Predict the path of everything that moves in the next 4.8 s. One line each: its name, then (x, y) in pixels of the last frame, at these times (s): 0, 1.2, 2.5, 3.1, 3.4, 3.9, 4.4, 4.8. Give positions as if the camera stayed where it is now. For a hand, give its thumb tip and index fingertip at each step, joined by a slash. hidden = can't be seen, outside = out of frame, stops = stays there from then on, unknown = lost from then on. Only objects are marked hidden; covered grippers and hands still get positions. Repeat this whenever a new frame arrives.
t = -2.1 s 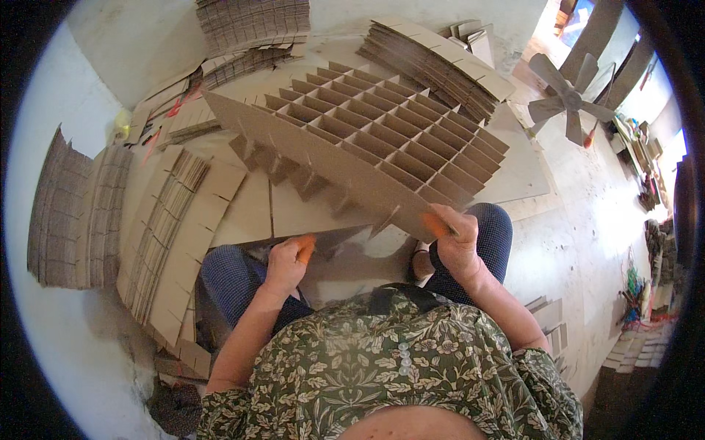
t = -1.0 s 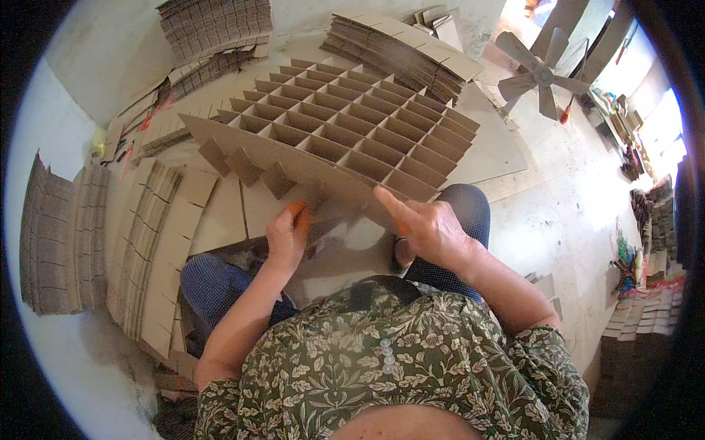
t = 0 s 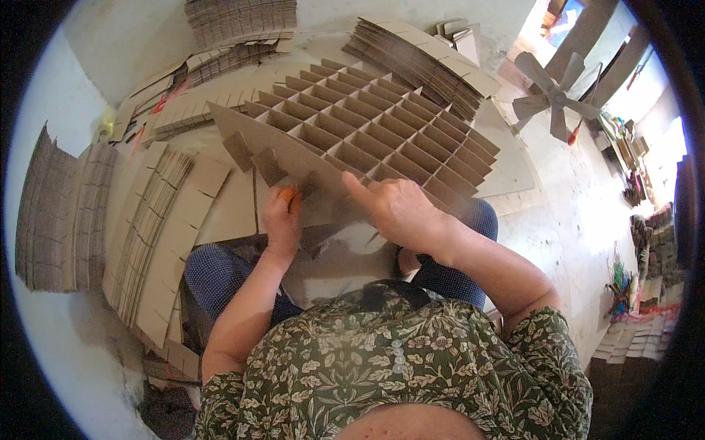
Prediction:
assembled cardboard divider grid: (367, 136) (391, 161) (607, 374) (566, 413) (560, 414) (560, 381) (560, 381) hidden
left hand: (296, 196)/(294, 190) (397, 248)/(392, 211) (331, 243)/(331, 240) (332, 235)/(332, 232) (330, 235)/(330, 232) (381, 239)/(387, 234) outside/(396, 436) outside
right hand: (376, 211)/(349, 174) (414, 199)/(428, 179) (543, 416)/(557, 414) outside (463, 439)/(475, 439) (496, 437)/(503, 434) (516, 273)/(518, 266) (445, 270)/(443, 263)

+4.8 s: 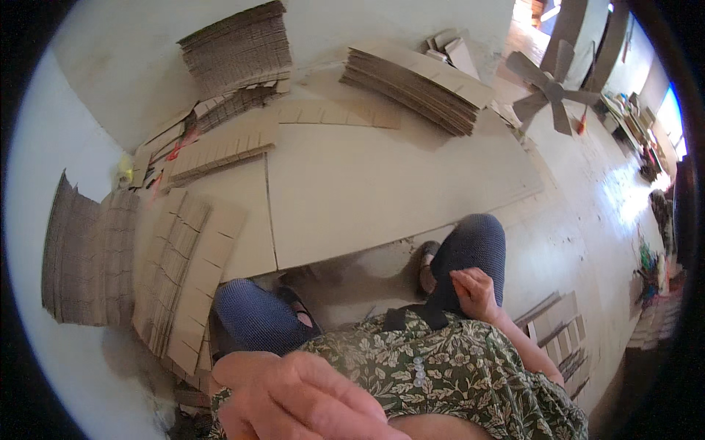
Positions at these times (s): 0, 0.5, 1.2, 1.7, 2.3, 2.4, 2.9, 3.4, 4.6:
long slotted cardboard strip: (336, 113) (336, 113) (336, 113) (341, 123) (355, 179) (359, 187) (350, 175) (301, 164) (367, 135)
long slotted cardboard strip: (205, 280) (205, 280) (205, 280) (205, 280) (205, 280) (205, 280) (201, 257) (314, 282) (267, 210)
left hand: outside (329, 389)/(332, 394) (350, 142)/(344, 127) (385, 140)/(384, 134) (390, 249)/(396, 236) (356, 257)/(356, 236) (216, 238)/(212, 240) (331, 236)/(329, 233) (248, 185)/(242, 183)
right hand: (458, 282)/(455, 275) (453, 279)/(449, 271) (429, 268)/(428, 258) (435, 266)/(433, 259) (426, 225)/(417, 225) (424, 231)/(419, 229) (416, 241)/(415, 241) (390, 221)/(386, 215) (424, 202)/(420, 200)

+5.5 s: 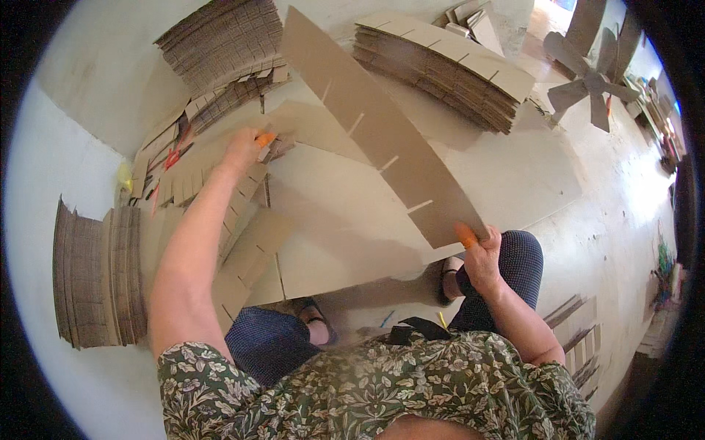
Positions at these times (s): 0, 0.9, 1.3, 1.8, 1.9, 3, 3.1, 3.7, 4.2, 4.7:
long slotted cardboard strip: (382, 132) (386, 166) (379, 158) (380, 157) (379, 148) (385, 143) (384, 146) (380, 156) (370, 154) (374, 163)
densely slotted cardboard strip: (240, 203) (378, 296) (386, 296) (386, 301) (376, 304) (441, 270) (439, 271) (391, 318) (385, 332) (376, 328)
densely slotted cardboard strip: hidden (241, 188) (241, 188) (242, 184) (245, 236) (376, 314) (381, 315) (309, 302) (319, 293) (347, 318)
left hand: (272, 138)/(265, 141) (431, 221)/(420, 228) (409, 218)/(403, 212) (264, 154)/(256, 152) (269, 146)/(262, 149) (383, 200)/(391, 198) (388, 198)/(388, 200) (355, 204)/(352, 198) (363, 195)/(362, 201) (385, 203)/(389, 210)
right hand: (455, 227)/(454, 224) (457, 242)/(456, 232) (435, 217)/(440, 186) (447, 212)/(436, 186) (449, 217)/(438, 186) (459, 226)/(449, 188) (453, 227)/(444, 190) (444, 227)/(436, 192) (450, 230)/(436, 193) (442, 229)/(427, 199)

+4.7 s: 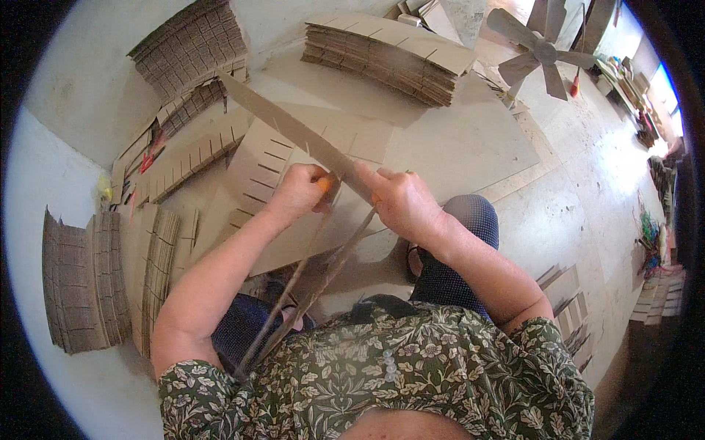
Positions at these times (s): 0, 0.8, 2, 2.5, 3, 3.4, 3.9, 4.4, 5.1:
long slotted cardboard strip: (308, 140) (317, 159) (333, 143) (335, 156) (340, 143) (333, 135) (337, 141) stops
densely slotted cardboard strip: (317, 286) (331, 278) (338, 277) (335, 286) (351, 270) (349, 267) (362, 262) (354, 271) (358, 267)
densely slotted cardboard strip: (292, 280) (313, 257) (322, 251) (316, 256) (331, 235) (329, 238) (329, 250) (329, 254) (337, 249)
densely slotted cardboard strip: (245, 189) (236, 208) (272, 226) (279, 232) (291, 218) (295, 217) (306, 229) (311, 232) (317, 226)
densely slotted cardboard strip: hidden hidden hidden hidden (191, 158) (193, 158) (222, 211) (261, 218) (266, 204)
left hand: (329, 179)/(334, 186) (281, 173)/(267, 154) (310, 151)/(312, 158) (315, 150)/(317, 157) (224, 159)/(207, 141) (227, 149)/(223, 143) (234, 129)/(229, 136) (297, 131)/(297, 139) (238, 155)/(230, 137)
right hand: (380, 194)/(360, 167) (367, 190)/(360, 168) (381, 181)/(387, 178) (380, 185)/(378, 179) (382, 169)/(383, 157) (351, 148)/(340, 121) (361, 150)/(351, 134) (366, 160)/(362, 152) (360, 148)/(356, 143)

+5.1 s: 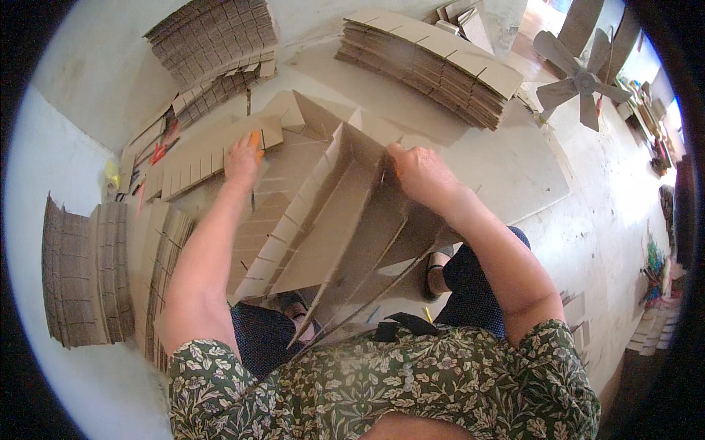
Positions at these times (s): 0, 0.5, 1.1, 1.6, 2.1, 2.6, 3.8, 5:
long slotted cardboard strip: (380, 156) (381, 161) (383, 158) (376, 162) (371, 160) (384, 123) hidden hidden
long slotted cardboard strip: (262, 256) (262, 256) (262, 256) (262, 256) (262, 256) (229, 281) (398, 84) (437, 145)
densely slotted cardboard strip: (386, 286) (394, 284) (388, 286) (383, 289) (376, 292) (394, 241) (412, 268) (412, 268)
densely slotted cardboard strip: (369, 269) (374, 268) (368, 277) (362, 278) (359, 275) (374, 226) (398, 242) (398, 242)
densely slotted cardboard strip: (347, 242) (355, 247) (348, 257) (347, 255) (337, 257) (361, 203) (391, 234) (391, 234)
densely slotted cardboard strip: (295, 214) (301, 225) (322, 233) (319, 237) (311, 236) (339, 183) (364, 218) (364, 218)
densely slotted cardboard strip: (211, 154) (204, 176) (255, 214) (263, 213) (255, 210) (287, 159) (295, 170) (295, 170)
left hand: (262, 154)/(255, 133) (248, 125)/(239, 130) (291, 125)/(287, 131) (294, 129)/(296, 133) (285, 119)/(289, 121) (242, 285)/(228, 259) (255, 218)/(240, 193) (334, 252)/(329, 232)
right hand: (403, 166)/(398, 159) (410, 172)/(408, 165) (421, 183)/(419, 177) (412, 181)/(411, 175) (403, 169)/(399, 165) (415, 126)/(412, 123) (518, 176)/(511, 161) (508, 193)/(505, 182)

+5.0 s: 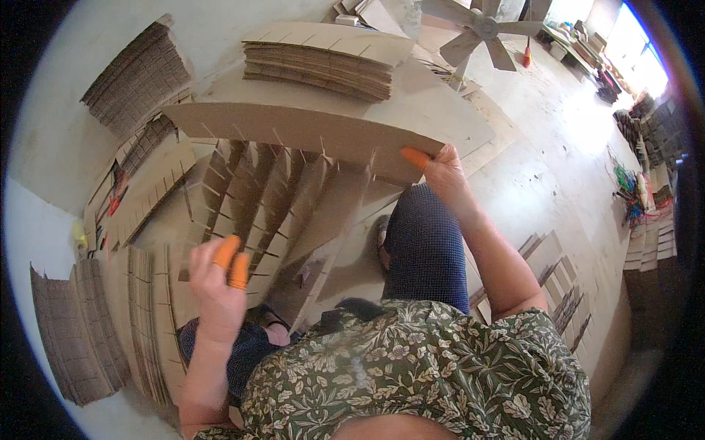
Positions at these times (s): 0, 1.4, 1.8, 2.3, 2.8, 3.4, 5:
long slotted cardboard strip: (314, 132) (300, 141) (293, 149) (284, 152) (279, 154) (268, 162) (254, 174)
densely slotted cardboard strip: (342, 236) (342, 236) (342, 236) (317, 255) (310, 264) (308, 271) (308, 271)
densely slotted cardboard strip: (209, 198) (210, 210) (193, 206) (181, 218) stops
left hand: (243, 258)/(232, 241) (207, 188)/(196, 187) (231, 189)/(223, 179) (324, 212)/(317, 211) (318, 215)/(313, 214) (255, 200)/(244, 185) (179, 172)/(181, 170)
right hand: (405, 156)/(399, 145) (401, 168)/(399, 167) (386, 178)/(382, 175) (368, 181)/(368, 179) (362, 181)/(360, 177) (355, 188)/(349, 145) (366, 186)/(340, 164)

